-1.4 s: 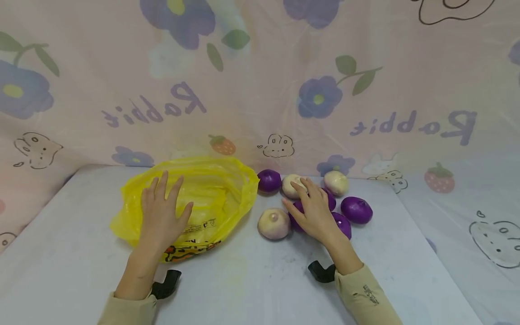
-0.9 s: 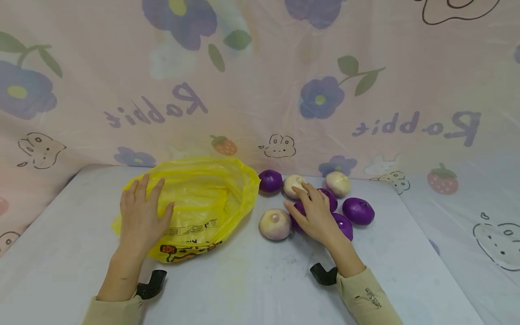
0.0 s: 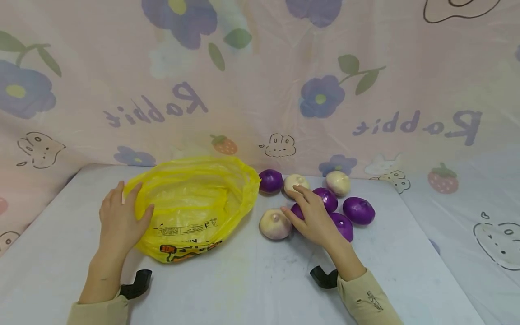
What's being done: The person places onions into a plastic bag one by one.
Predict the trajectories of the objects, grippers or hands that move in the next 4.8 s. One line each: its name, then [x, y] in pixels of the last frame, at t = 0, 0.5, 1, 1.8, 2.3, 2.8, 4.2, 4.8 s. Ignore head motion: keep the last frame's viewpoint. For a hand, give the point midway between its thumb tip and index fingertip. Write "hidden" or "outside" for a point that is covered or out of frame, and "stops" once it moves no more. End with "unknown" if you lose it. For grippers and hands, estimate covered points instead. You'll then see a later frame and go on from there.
pinkish white onion: [275, 225] [275, 225] [275, 224] [275, 218] [271, 197] [251, 185] [218, 207] [219, 214]
right hand: [288, 202] [279, 213] [276, 221] [276, 217] [273, 197] [253, 185] [219, 205] [218, 212]

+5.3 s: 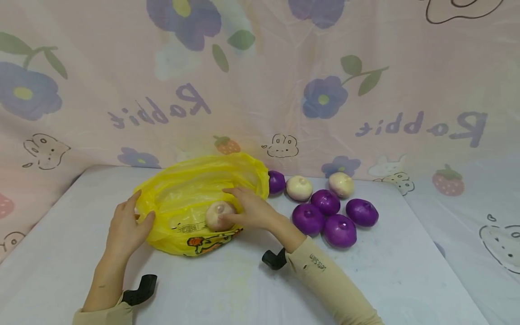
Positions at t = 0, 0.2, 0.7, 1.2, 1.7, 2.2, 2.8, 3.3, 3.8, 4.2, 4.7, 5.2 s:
yellow plastic bag: [202, 203] [201, 203] [201, 203] [201, 202] [198, 202] [198, 202] [198, 202] [201, 202] [203, 202] [208, 201] [211, 201] [213, 201]
dark purple onion: [276, 182] [276, 182] [276, 182] [276, 182] [276, 182] [274, 181] [271, 180] [275, 179] [282, 172] [288, 165] [280, 157] [262, 159]
left hand: [144, 204] [144, 204] [144, 204] [144, 203] [140, 205] [140, 205] [141, 205] [144, 204] [147, 204] [153, 203] [156, 202] [159, 202]
right hand: [223, 204] [228, 194] [249, 174] [265, 167] [275, 170] [274, 174] [270, 180] [273, 178] [282, 170] [288, 162] [281, 154] [262, 158]

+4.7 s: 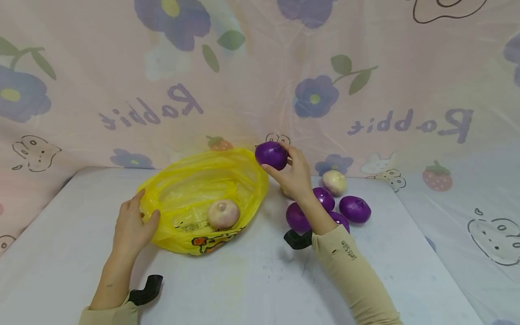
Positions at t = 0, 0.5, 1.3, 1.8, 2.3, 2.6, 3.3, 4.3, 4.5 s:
dark purple onion: [271, 156] [253, 159] [234, 178] [234, 185] [233, 187] stops
left hand: [149, 202] [152, 202] [155, 202] [158, 203] stops
right hand: [273, 153] [254, 157] [234, 176] [235, 183] [234, 184] [233, 183] [247, 169] [281, 175] [286, 181]

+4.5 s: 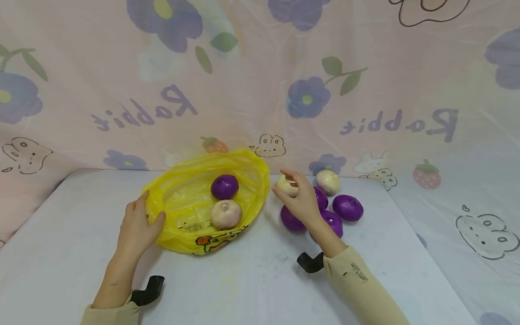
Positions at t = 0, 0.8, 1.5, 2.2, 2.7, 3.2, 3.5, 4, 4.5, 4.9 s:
large purple onion: [292, 218] [292, 218] [292, 217] [290, 216] [288, 207] [290, 190] [286, 183] [272, 176] [247, 178] [238, 183]
right hand: [280, 181] [290, 197] [288, 209] [285, 211] [285, 201] [286, 183] [282, 175] [267, 168] [241, 171] [232, 177]

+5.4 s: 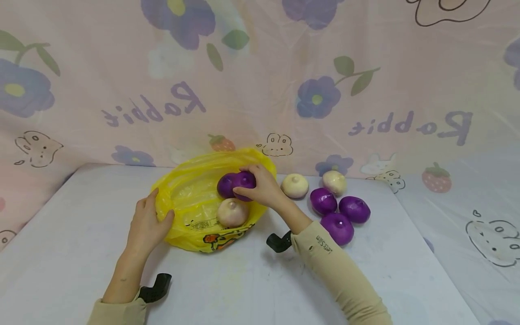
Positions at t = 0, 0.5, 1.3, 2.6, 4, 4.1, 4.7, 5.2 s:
cream white onion: [295, 186] [295, 186] [295, 186] [295, 186] [294, 184] [294, 184] [293, 185] [296, 172]
right hand: [239, 180] [239, 181] [245, 176] [280, 166] [296, 180] [295, 180] [293, 181] [297, 167]

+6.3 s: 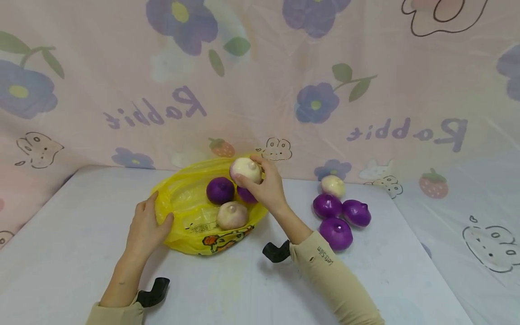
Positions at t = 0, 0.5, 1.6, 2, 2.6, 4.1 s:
cream white onion: [245, 172] [226, 184] [198, 216] [198, 220] stops
right hand: [246, 167] [224, 180] [194, 214] [193, 219] [233, 198] [321, 187]

